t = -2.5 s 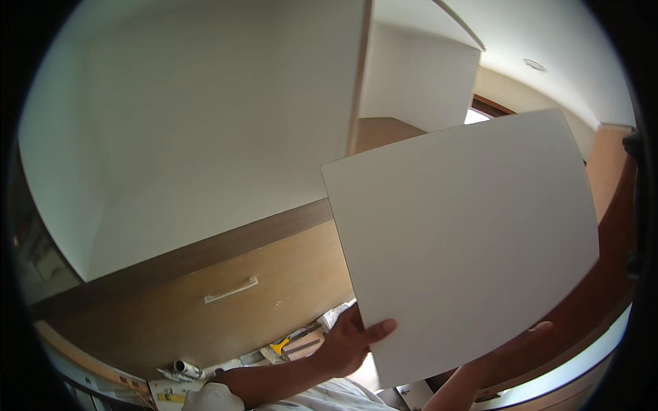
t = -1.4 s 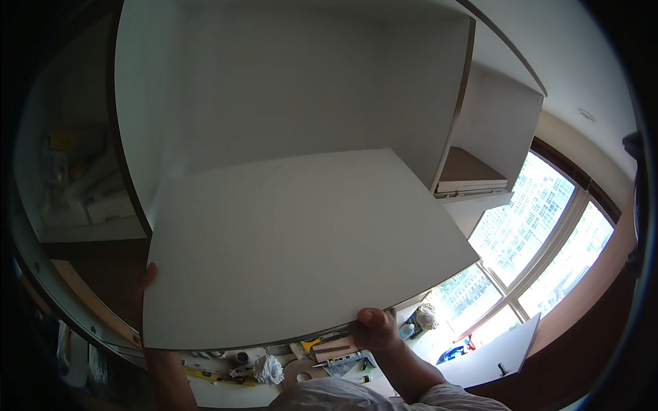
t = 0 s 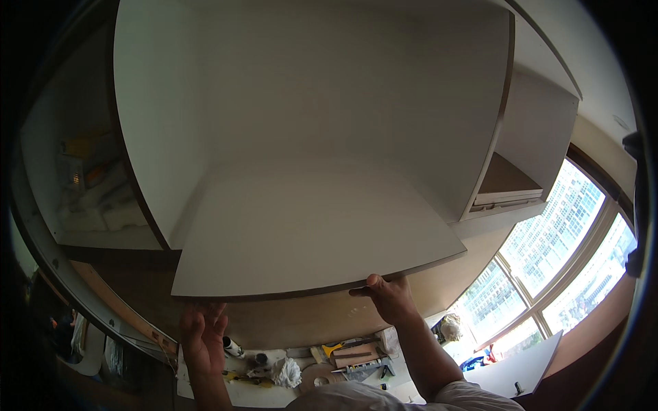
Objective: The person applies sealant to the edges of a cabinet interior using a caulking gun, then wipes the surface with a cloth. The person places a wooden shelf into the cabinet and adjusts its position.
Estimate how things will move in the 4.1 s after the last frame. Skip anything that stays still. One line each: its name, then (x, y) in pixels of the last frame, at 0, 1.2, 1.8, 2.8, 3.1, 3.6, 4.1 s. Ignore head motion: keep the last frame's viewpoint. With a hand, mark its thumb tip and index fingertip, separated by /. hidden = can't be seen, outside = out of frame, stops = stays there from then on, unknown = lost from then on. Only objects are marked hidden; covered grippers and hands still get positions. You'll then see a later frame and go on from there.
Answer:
white shelf board: (314, 231) (307, 198) (314, 196) stops
left hand: (192, 310)/(197, 290) (210, 246)/(186, 244) (206, 240)/(184, 241) (228, 247)/(193, 231) (298, 257)/(280, 230) (301, 262)/(285, 233) (410, 247)/(411, 230)
right hand: (375, 277)/(370, 259) (432, 225)/(444, 218) (429, 218)/(436, 212) (486, 210)/(499, 175) (487, 213)/(492, 183) (491, 206)/(494, 182) (476, 213)/(479, 182)

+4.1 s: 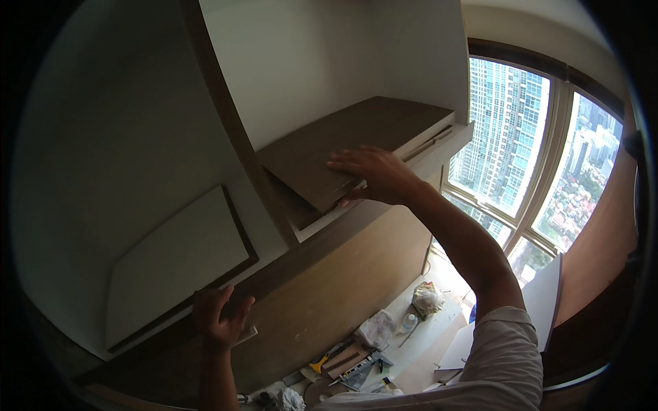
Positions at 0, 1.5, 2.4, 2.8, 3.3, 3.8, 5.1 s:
brown wooden shelf board: (355, 144) (395, 170) (466, 391) (213, 404) (143, 378) (151, 340) (156, 300)
left hand: (251, 299)/(230, 288) (299, 342)/(275, 314) outside/(332, 399) outside/(159, 378) (106, 397)/(109, 382) (103, 364)/(108, 351) (126, 377)/(119, 364)
right hand: (346, 203)/(333, 162) (466, 174)/(452, 171) unknown

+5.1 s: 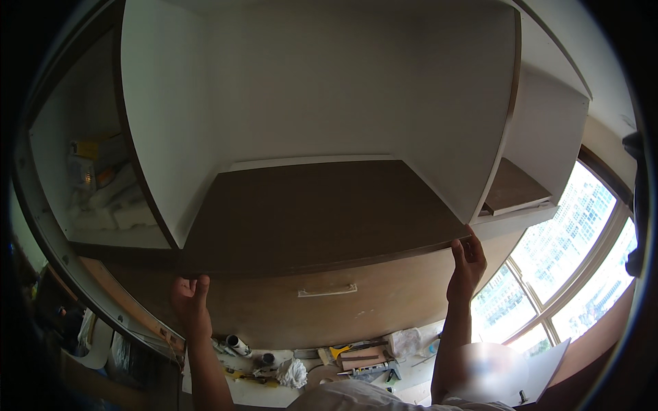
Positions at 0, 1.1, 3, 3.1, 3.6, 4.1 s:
brown wooden shelf board: (319, 214) (319, 192) (329, 193) stops
left hand: (204, 277)/(191, 259) (202, 235)/(186, 228) (192, 275)/(174, 260) (202, 292)/(184, 279) (241, 305)/(227, 292) (405, 287)/(392, 265)
right hand: (453, 242)/(464, 226) (434, 216)/(441, 199) (495, 229)/(496, 222) (507, 234)/(510, 222) (516, 211)/(513, 196) (526, 223)/(525, 211)

